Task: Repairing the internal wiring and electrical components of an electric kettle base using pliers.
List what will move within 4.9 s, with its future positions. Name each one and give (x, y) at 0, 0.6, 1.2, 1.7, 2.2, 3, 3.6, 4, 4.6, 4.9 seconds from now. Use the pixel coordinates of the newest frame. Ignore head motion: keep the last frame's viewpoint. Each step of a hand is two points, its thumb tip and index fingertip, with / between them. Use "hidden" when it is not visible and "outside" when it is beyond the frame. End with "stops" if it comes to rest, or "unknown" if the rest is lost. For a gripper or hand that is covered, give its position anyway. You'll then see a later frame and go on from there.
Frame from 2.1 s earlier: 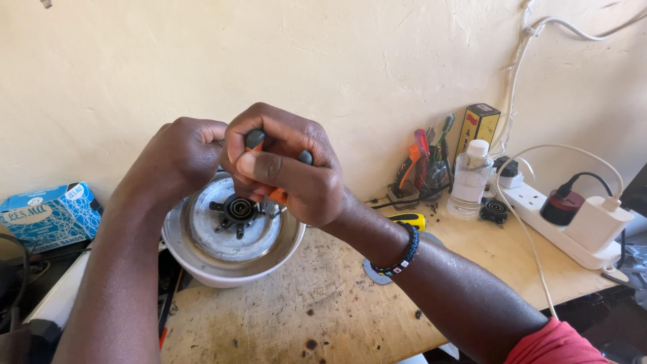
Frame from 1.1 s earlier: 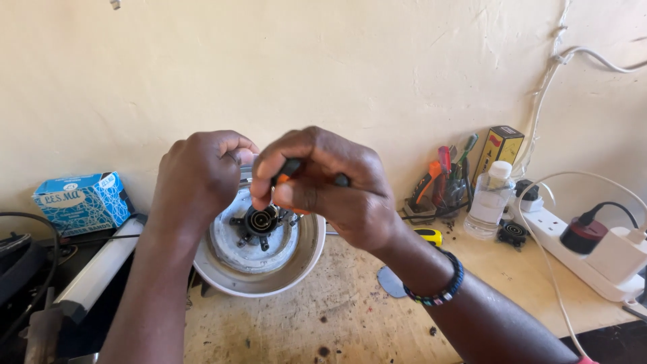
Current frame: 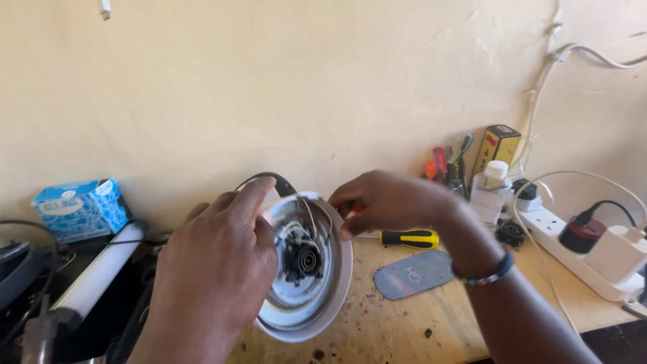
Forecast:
white electric kettle: (293, 265) (265, 273) (269, 263) (266, 265) (281, 261) (259, 258) (268, 259) stops
orange-handled needle-nose pliers: (354, 210) (333, 205) (342, 218) (363, 235) (365, 268) (370, 233) (363, 267) (356, 272) (354, 268) (354, 267)
left hand: (261, 226)/(271, 180) (271, 174)/(244, 207) (217, 243)/(233, 251) (240, 245)/(236, 232) (328, 259)/(307, 212) (285, 295)/(306, 250) (310, 298)/(300, 305) (295, 306)/(293, 252) (301, 298)/(307, 236) (303, 299)/(308, 236)
right hand: (343, 235)/(326, 218) (308, 204)/(294, 200) (325, 188)/(315, 192) (368, 222)/(371, 221) (354, 293)/(343, 261) (371, 254)/(373, 246) (372, 279)/(373, 285) (360, 286)/(369, 291) (352, 286)/(362, 280) (352, 285)/(359, 274)

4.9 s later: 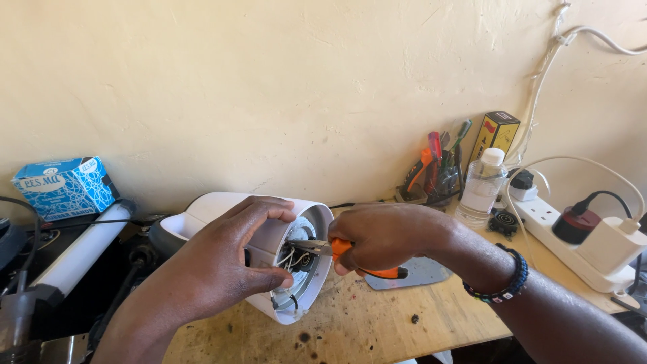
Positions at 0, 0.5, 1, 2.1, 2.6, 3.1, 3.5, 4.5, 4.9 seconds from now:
right hand: (339, 269)/(348, 258) (333, 276)/(341, 262) (326, 268)/(349, 275) (338, 278)/(343, 273) (342, 275)/(347, 278) (349, 274)/(354, 267) (346, 272)/(356, 275) (329, 281)/(338, 277) (344, 272)/(338, 272)

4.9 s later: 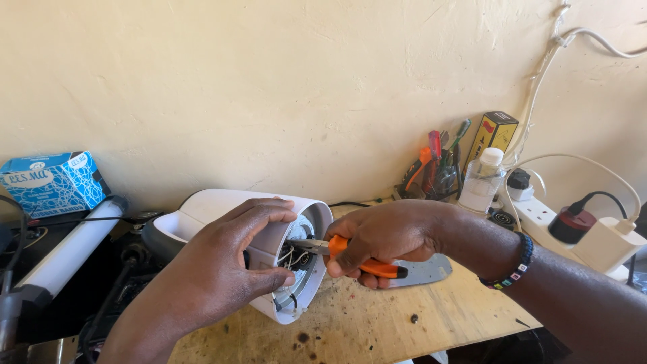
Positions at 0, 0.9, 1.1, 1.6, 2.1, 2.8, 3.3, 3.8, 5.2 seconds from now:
orange-handled needle-nose pliers: (342, 251) (342, 256) (340, 251) (340, 254) (337, 253) (338, 255) (337, 256) (316, 246) (342, 250)
right hand: (344, 272)/(338, 272) (336, 279)/(337, 277) (328, 278)/(347, 274) (334, 279)/(335, 285) (332, 283)/(339, 285) (336, 280)/(331, 281) (333, 277)/(343, 265) (359, 268)/(343, 255) (342, 277)/(345, 275)

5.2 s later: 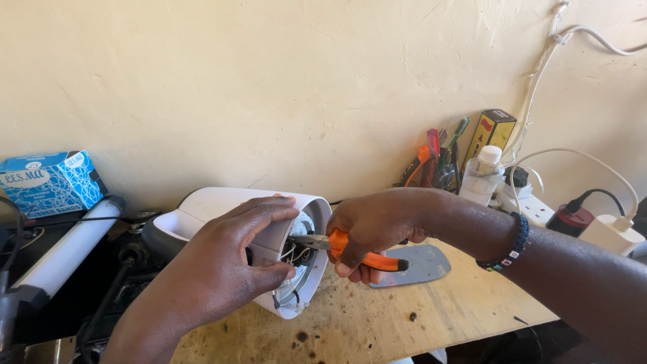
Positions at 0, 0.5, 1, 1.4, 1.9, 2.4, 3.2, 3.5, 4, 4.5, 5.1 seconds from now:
white electric kettle: (254, 238) (255, 238) (255, 238) (255, 238) (254, 238) (255, 238) (255, 238) (256, 238) (250, 240) (252, 252) (250, 255)
orange-handled needle-nose pliers: (342, 247) (310, 241) (343, 245) (344, 249) (341, 248) (316, 243) (340, 249) (312, 242) (383, 215) (347, 253) (379, 247)
left hand: (290, 272)/(296, 212) (289, 274)/(297, 211) (290, 273)/(296, 211) (288, 273)/(296, 212) (288, 273)/(296, 212) (291, 274)/(297, 212) (288, 273)/(296, 212) (291, 272)/(298, 213) (293, 275)/(295, 211) (282, 283)/(302, 199) (284, 226)/(299, 197)
right hand: (342, 273)/(345, 271) (352, 256)/(338, 240) (343, 275)/(350, 262) (340, 279)/(354, 273) (334, 277)/(348, 272) (357, 264)/(344, 243) (331, 278)/(351, 277) (353, 252)/(345, 249) (394, 227)/(394, 222) (333, 221)/(331, 216) (286, 259)/(283, 243)

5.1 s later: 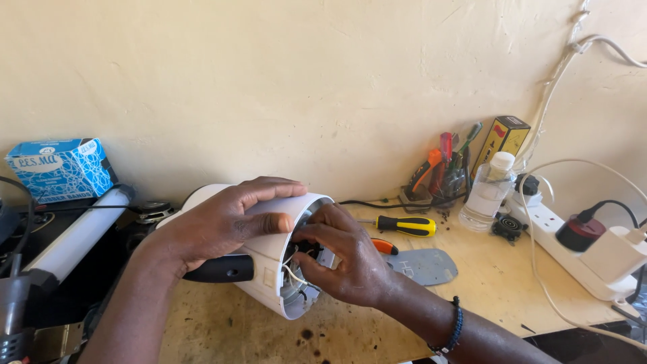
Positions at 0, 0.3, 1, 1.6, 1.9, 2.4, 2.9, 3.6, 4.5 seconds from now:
right hand: (293, 254)/(290, 238) (300, 248)/(297, 235) (300, 251)/(292, 238) (304, 246)/(292, 234) (308, 243)/(294, 235) (309, 249)/(295, 234) (307, 252)/(295, 239) (305, 255)/(295, 243) (304, 249)/(297, 237)

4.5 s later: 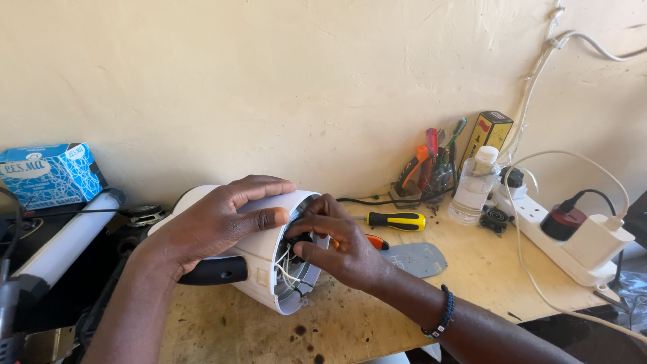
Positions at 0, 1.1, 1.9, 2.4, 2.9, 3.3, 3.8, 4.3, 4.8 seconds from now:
left hand: (289, 213)/(299, 190) (289, 214)/(299, 189) (287, 186)/(289, 192) (281, 176)/(284, 191) (277, 174)/(276, 186) stops

